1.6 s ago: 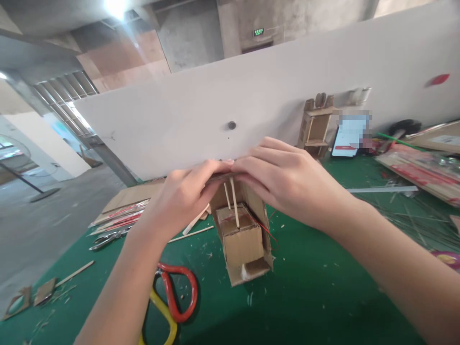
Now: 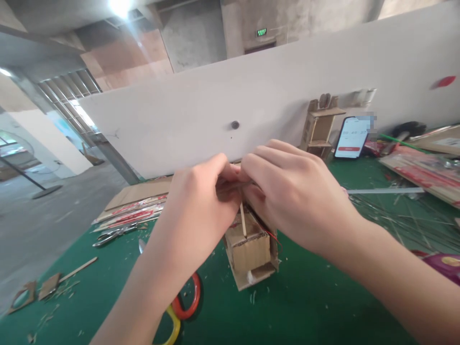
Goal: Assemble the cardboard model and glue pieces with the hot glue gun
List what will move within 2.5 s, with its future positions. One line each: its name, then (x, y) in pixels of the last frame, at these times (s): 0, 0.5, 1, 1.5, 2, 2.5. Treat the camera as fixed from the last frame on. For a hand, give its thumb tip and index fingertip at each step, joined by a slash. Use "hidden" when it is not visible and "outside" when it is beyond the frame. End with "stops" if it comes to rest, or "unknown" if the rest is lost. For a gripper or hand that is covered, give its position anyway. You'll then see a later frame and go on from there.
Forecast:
cardboard elevator model with stick rails: (250, 240) (249, 243) (249, 231) stops
left hand: (231, 189)/(236, 196) (214, 196)/(217, 199) (225, 183)/(232, 185) (236, 175)/(240, 170) (232, 176)/(239, 172) (231, 175)/(237, 176)
right hand: (254, 174)/(255, 192) (253, 177)/(251, 201) (246, 177)/(247, 180) (250, 168)/(250, 171) (249, 171)/(246, 175) (248, 168)/(247, 176)

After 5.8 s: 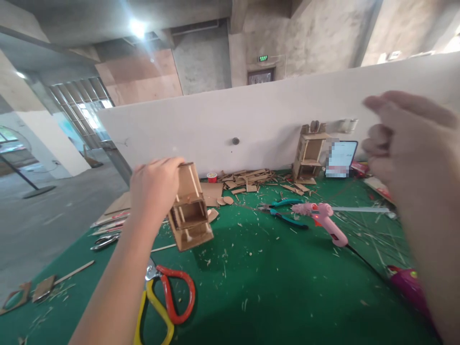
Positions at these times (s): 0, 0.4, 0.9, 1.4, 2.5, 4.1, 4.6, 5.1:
cardboard elevator model with stick rails: (188, 207) (242, 222) (246, 226) (244, 227) (253, 230) (255, 236) (249, 224) (249, 226)
thin red string: hidden (283, 217) (284, 228) (287, 277) (290, 284) (290, 286) (290, 284) (290, 281)
left hand: (175, 168)/(184, 165) (217, 179)/(223, 174) (223, 180)/(229, 176) (222, 182)/(227, 177) (249, 208)/(249, 217) (245, 216)/(243, 228) (238, 209)/(236, 216) (240, 209)/(238, 213)
right hand: (377, 102)/(372, 95) (259, 157)/(249, 166) (272, 164)/(258, 161) (265, 189)/(257, 184) (260, 210)/(261, 217) (253, 202)/(238, 189) unknown

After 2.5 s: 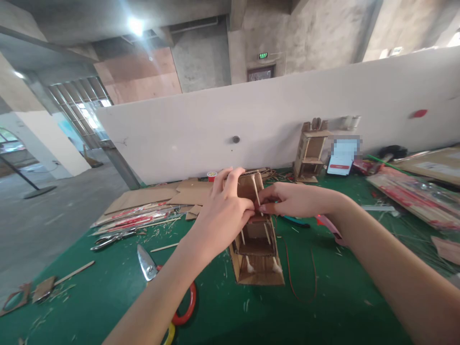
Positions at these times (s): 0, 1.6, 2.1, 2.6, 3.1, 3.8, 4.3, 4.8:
cardboard elevator model with stick rails: (255, 230) (257, 236) (251, 224) (251, 226) (247, 228) (241, 227) (231, 212) (225, 214)
thin red string: (293, 286) (293, 288) (294, 286) (294, 283) (295, 285) (278, 189) (302, 182) (322, 189)
left hand: (251, 207)/(251, 217) (247, 215)/(245, 228) (239, 209)/(237, 216) (241, 209)/(239, 213) (221, 183)/(227, 167) (217, 181)/(223, 179) (204, 179)/(211, 175) (204, 177)/(206, 176)
right hand: (262, 209)/(263, 217) (255, 201)/(239, 188) unknown

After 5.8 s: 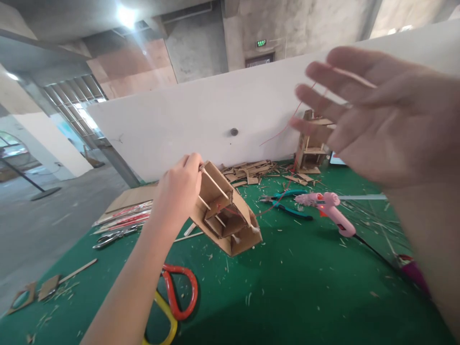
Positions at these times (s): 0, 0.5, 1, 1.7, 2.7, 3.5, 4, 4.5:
cardboard elevator model with stick rails: (224, 209) (224, 209) (227, 210) (232, 209) (257, 245) (266, 245) (250, 226) (213, 177)
thin red string: (291, 125) (282, 174) (275, 213) (270, 216) hidden (244, 148) (270, 179) (263, 216)
left hand: (200, 171)/(203, 170) (198, 174)/(202, 170) (207, 170)/(208, 170) (216, 178)/(228, 162) (227, 190)/(229, 195) (229, 179)/(234, 172) (216, 168)/(221, 160) (182, 158)/(189, 144)

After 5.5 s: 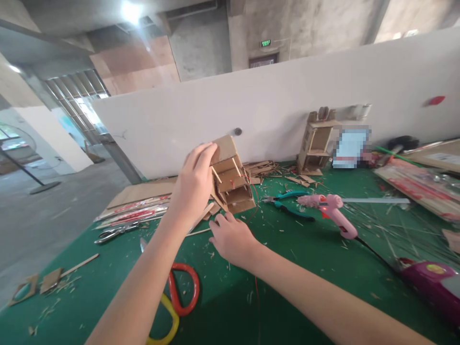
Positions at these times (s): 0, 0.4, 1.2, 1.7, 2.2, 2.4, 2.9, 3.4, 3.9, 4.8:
cardboard elevator model with stick rails: (230, 176) (228, 182) (240, 209) (242, 217) (242, 216) (244, 217) (243, 217) (239, 211) (241, 206) (241, 206)
thin wooden stick: (197, 232) (191, 243) (246, 171) (233, 177) (235, 176) (236, 176) (236, 175) (235, 174) (301, 215) (297, 216)
left hand: (205, 166)/(220, 147) (205, 166)/(218, 150) (218, 170)/(223, 164) (223, 172)/(230, 163) (224, 172)/(230, 166) (225, 171)/(232, 166) (227, 172)/(233, 167) (225, 172)/(228, 165) (228, 173)/(230, 170) (230, 177)/(232, 173)
right hand: (212, 237)/(213, 229) (216, 237)/(210, 236) (255, 177)/(247, 171) (249, 182)/(238, 183) (249, 182)/(244, 183) (249, 181)/(246, 186) (249, 181)/(244, 185) (248, 181)/(243, 186) (252, 185)/(245, 193) (251, 185)/(248, 191)

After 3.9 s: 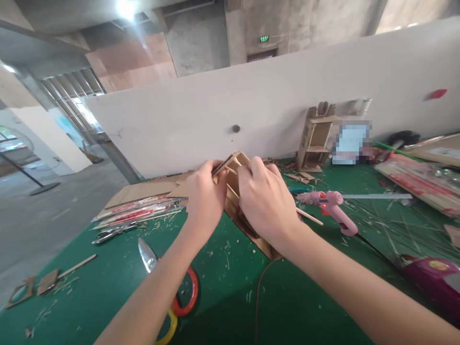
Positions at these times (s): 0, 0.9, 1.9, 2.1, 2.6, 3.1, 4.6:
cardboard elevator model with stick rails: (239, 203) (239, 204) (243, 202) (245, 204) (245, 203) (245, 201) (235, 188)
thin wooden stick: (300, 212) (299, 212) (299, 204) stops
left hand: (225, 170)/(228, 167) (227, 174)/(230, 170) (228, 176)/(232, 171) (229, 177)/(233, 172) (230, 177)/(233, 171) (231, 178)/(236, 171) (216, 171)/(221, 160)
right hand: (250, 181)/(243, 190) (250, 181)/(246, 188) (252, 177)/(248, 184) (252, 177)/(249, 186) (250, 174)/(247, 180) (251, 177)/(246, 178) (248, 176)/(245, 182)

